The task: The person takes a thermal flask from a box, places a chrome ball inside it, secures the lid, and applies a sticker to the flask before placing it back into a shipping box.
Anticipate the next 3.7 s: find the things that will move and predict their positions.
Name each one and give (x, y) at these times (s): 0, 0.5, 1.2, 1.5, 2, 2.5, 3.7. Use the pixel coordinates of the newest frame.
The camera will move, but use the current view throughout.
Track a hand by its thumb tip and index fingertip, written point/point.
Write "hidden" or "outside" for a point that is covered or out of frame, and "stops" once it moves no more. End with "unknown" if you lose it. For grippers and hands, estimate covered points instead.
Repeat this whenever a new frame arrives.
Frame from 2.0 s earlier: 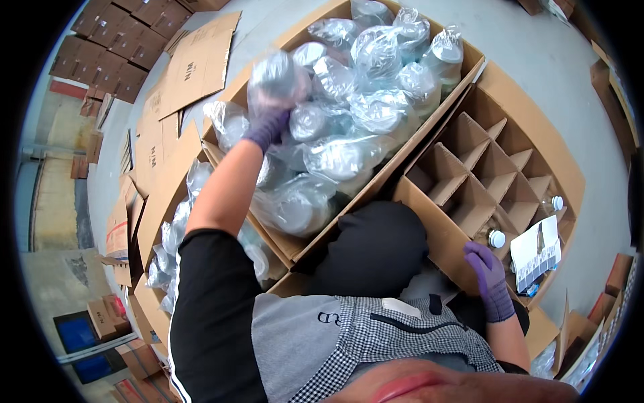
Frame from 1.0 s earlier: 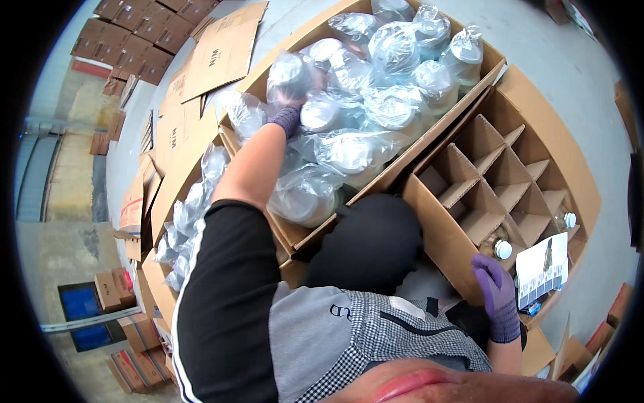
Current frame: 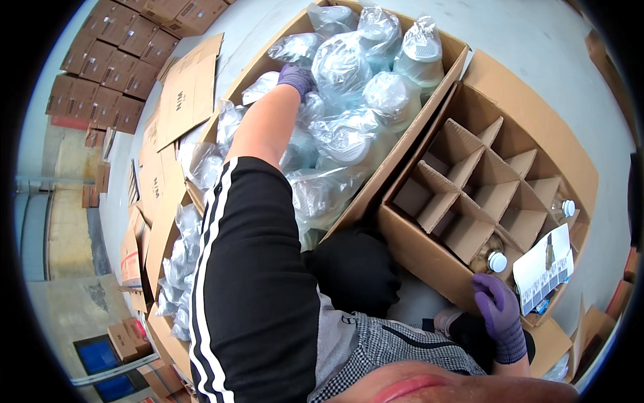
pink thermal flask body: (281, 91) (275, 87) (270, 76) (163, 73) (440, 388) (461, 368) outside
gray round flask lid: (262, 88) (246, 81) (224, 53) hidden hidden (532, 380) hidden
clear plastic bag: (266, 88) (253, 82) (250, 65) (134, 75) outside outside outside
black Quality label: hidden hidden hidden hidden (441, 379) (466, 372) outside
left hand: (318, 85)/(310, 75) (294, 96)/(296, 88) (269, 69)/(280, 66) (143, 42)/(157, 19) (494, 347)/(525, 315) (416, 384)/(451, 337) outside
right hand: (479, 298)/(479, 278) (475, 303)/(476, 283) (471, 307)/(474, 289) (482, 295)/(496, 264) unknown

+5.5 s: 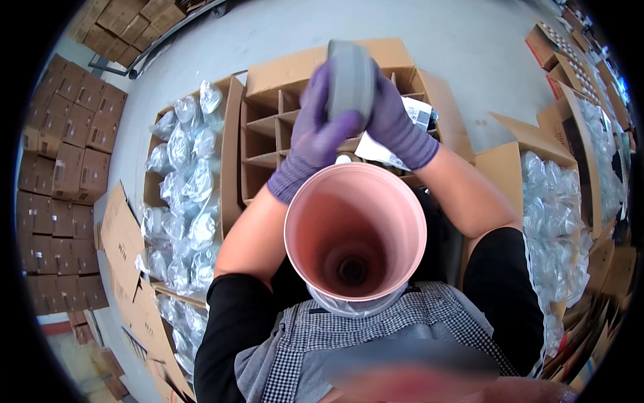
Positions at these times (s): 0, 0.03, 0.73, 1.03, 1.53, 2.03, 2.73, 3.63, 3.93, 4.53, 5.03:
pink thermal flask body: (355, 234) (355, 234) (355, 234) (355, 234) (355, 234) (355, 234) (367, 270) (350, 242) (353, 232) (390, 216) (397, 216)
gray round flask lid: (350, 83) (350, 82) (381, 80) (395, 128) (405, 122) (405, 122) (405, 122) (405, 122) (405, 122) hidden hidden
clear plastic bag: (356, 304) (356, 304) (356, 304) (356, 304) (356, 304) (356, 304) (356, 304) (360, 285) (365, 270) (392, 270) (399, 276)
chrome ball-ended flask liner: hidden hidden hidden (373, 88) (383, 43) (466, 160) (398, 237) (367, 213) (355, 179) (416, 176) (434, 180)
black Quality label: hidden hidden hidden hidden hidden hidden hidden (352, 263) (359, 255) (408, 235) (413, 226)
left hand: (340, 115)/(338, 70) (359, 126)/(342, 66) (362, 107)/(368, 64) (375, 87)/(376, 77) (372, 28)/(364, 3) (380, 254)/(323, 113) (390, 300)/(353, 136) (334, 237)/(382, 167) (351, 205)/(356, 144) (295, 265)/(301, 263) (411, 260)/(408, 246)
right hand: (337, 101)/(333, 70) (337, 91)/(334, 70) (358, 83)/(345, 62) (384, 135)/(390, 111) (386, 101)/(372, 99) (563, 33)/outside (389, 272)/(414, 166) (405, 177)/(379, 138) (403, 159)/(358, 130) (459, 152)/(412, 126) (465, 151)/(423, 123)

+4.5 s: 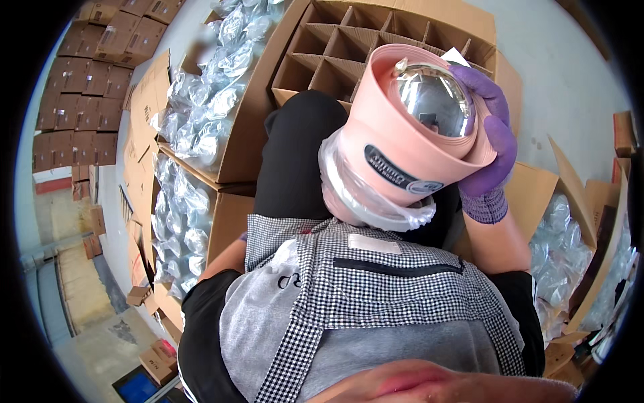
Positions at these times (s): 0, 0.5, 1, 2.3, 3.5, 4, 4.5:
pink thermal flask body: (397, 151) (405, 159) (402, 160) (387, 178) (336, 160) stops
gray round flask lid: hidden hidden hidden hidden (454, 66) (357, 23) (325, 105)
clear plastic bag: (364, 196) (369, 210) (368, 209) (348, 224) (309, 210) stops
chrome ball-ended flask liner: (431, 101) (448, 113) (451, 108) (442, 127) (349, 113) (349, 113) hidden
black Quality label: (401, 173) (410, 166) (415, 161) (407, 176) hidden (320, 190) (320, 190)
left hand: (287, 156)/(295, 159) (383, 188)/(391, 178) (391, 229)/(402, 213) (334, 191)/(335, 185) (306, 0)/(375, 10) outside (254, 150)/(340, 67)
right hand: (494, 119)/(459, 73) (502, 123)/(471, 76) (497, 119)/(472, 75) (510, 126)/(476, 80) (449, 71)/(462, 51) (604, 73)/(549, 24) (437, 70)/(402, 51)

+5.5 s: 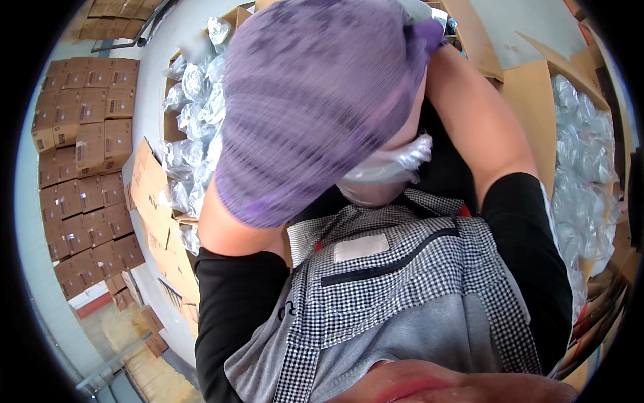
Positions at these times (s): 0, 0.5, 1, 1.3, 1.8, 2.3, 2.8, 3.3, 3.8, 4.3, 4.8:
pink thermal flask body: (387, 151) (355, 111) (351, 118) (342, 132) (352, 125) (348, 123) (350, 130) (323, 182) (323, 231) (334, 155) (340, 93)
gray round flask lid: (415, 12) (340, 30) (333, 32) (297, 44) (337, 29) (328, 28) (339, 35) (325, 108) (391, 228) (331, 141) (316, 7)
clear plastic bag: (382, 173) (362, 154) (358, 160) (350, 164) (357, 161) (352, 160) (355, 168) (339, 199) (332, 223) (340, 176) (348, 129)
small metal scraper blade: hidden hidden hidden hidden hidden hidden hidden hidden (356, 55) (411, 24) (416, 29)
black Quality label: (348, 131) (343, 115) (341, 110) (335, 112) (348, 102) (343, 101) (348, 109) (353, 176) (346, 129) (340, 91) (335, 64)
left hand: (424, 39)/(386, 19) (259, 4)/(308, 0) outside (252, 10)/(294, 15) (266, 9)/(299, 5) outside/(315, 5) (290, 26)/(319, 18) (286, 92)/(325, 57) (392, 101)/(387, 70) (278, 162)/(309, 77) (265, 3)/(291, 14)
right hand: (386, 11)/(371, 1) outside outside (312, 24)/(304, 21) outside outside (391, 0)/(358, 1) (411, 72)/(392, 77) (425, 249)/(395, 220) (411, 21)/(419, 16) (403, 26)/(409, 24)

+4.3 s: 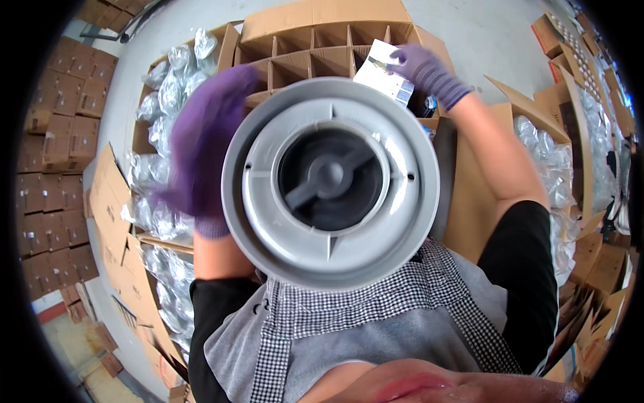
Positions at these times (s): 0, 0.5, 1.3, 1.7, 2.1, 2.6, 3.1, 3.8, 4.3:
pink thermal flask body: (332, 196) (319, 132) (313, 157) (308, 156) (308, 157) (310, 157) (306, 151) (326, 151) (350, 221)
gray round flask lid: (330, 183) (311, 44) (300, 59) (296, 66) (299, 66) (301, 67) (286, 62) (316, 52) (372, 73)
clear plastic bag: (335, 195) (330, 164) (327, 181) (324, 182) (326, 182) (325, 183) (315, 184) (318, 180) (359, 224)
small metal scraper blade: (382, 64) (389, 71) (408, 91) (381, 104) (389, 101) (383, 103) (464, 99) (467, 121) (379, 30)
black Quality label: (322, 129) (318, 102) (317, 129) (313, 128) (316, 129) (319, 129) (458, 99) (413, 132) (413, 132)
left hand: (285, 201)/(309, 119) (267, 30)/(285, 46) (237, 48)/(256, 52) (216, 42)/(260, 55) (219, 43)/(259, 55) (221, 44)/(266, 59) (187, 63)/(243, 50) (248, 38)/(257, 32) (340, 138)/(352, 69)
right hand: (385, 63)/(393, 58) (374, 65)/(379, 63) (403, 95)/(387, 90) (381, 116)/(375, 112) (385, 113)/(379, 110) (353, 125)/(357, 115) (486, 107)/(464, 109) (444, 114)/(451, 93) (411, 2)/(382, 13)

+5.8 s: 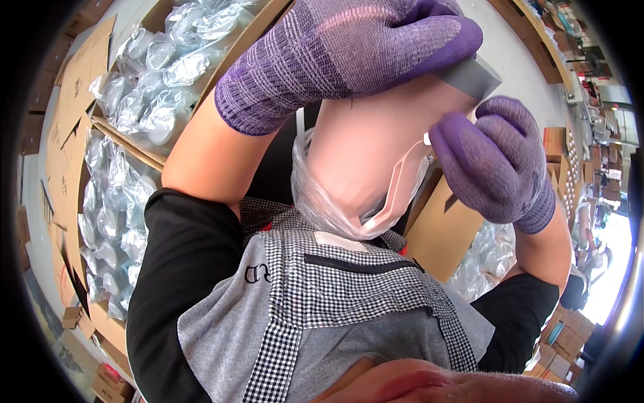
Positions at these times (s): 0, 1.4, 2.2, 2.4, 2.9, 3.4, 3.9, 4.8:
pink thermal flask body: (377, 141) (373, 82) (373, 82) (373, 82) (373, 82) (373, 82) (364, 75) (420, 137)
gray round flask lid: (466, 74) (409, 3) (409, 3) (409, 3) (409, 3) (409, 3) outside (547, 110)
clear plastic bag: (337, 207) (342, 198) (342, 198) (342, 198) (342, 198) (342, 198) (385, 180) (367, 203)
white barcode sticker sheet: hidden (411, 108) (427, 83) (425, 89) (424, 87) (418, 87) (429, 84) hidden
small metal scraper blade: hidden hidden hidden hidden hidden hidden (518, 111) (505, 169)
blue and white barcode sticker: (428, 138) (429, 155) (429, 155) (429, 155) (429, 155) (429, 155) (429, 155) hidden
gray and white barcode sticker: hidden hidden hidden hidden (439, 79) (434, 82) (496, 78) (462, 147)
left hand: (483, 39)/(449, 50) (415, 92)/(404, 78) (424, 83)/(427, 79) (421, 82)/(425, 77) (418, 82)/(427, 80) (411, 82)/(423, 79) outside (523, 146)/(481, 35)
right hand: (461, 169)/(438, 137) (434, 87)/(437, 84) (434, 76)/(441, 73) (432, 73)/(437, 72) (444, 82)/(446, 82) (442, 78)/(438, 76) (508, 102)/(504, 88) (478, 143)/(507, 89)

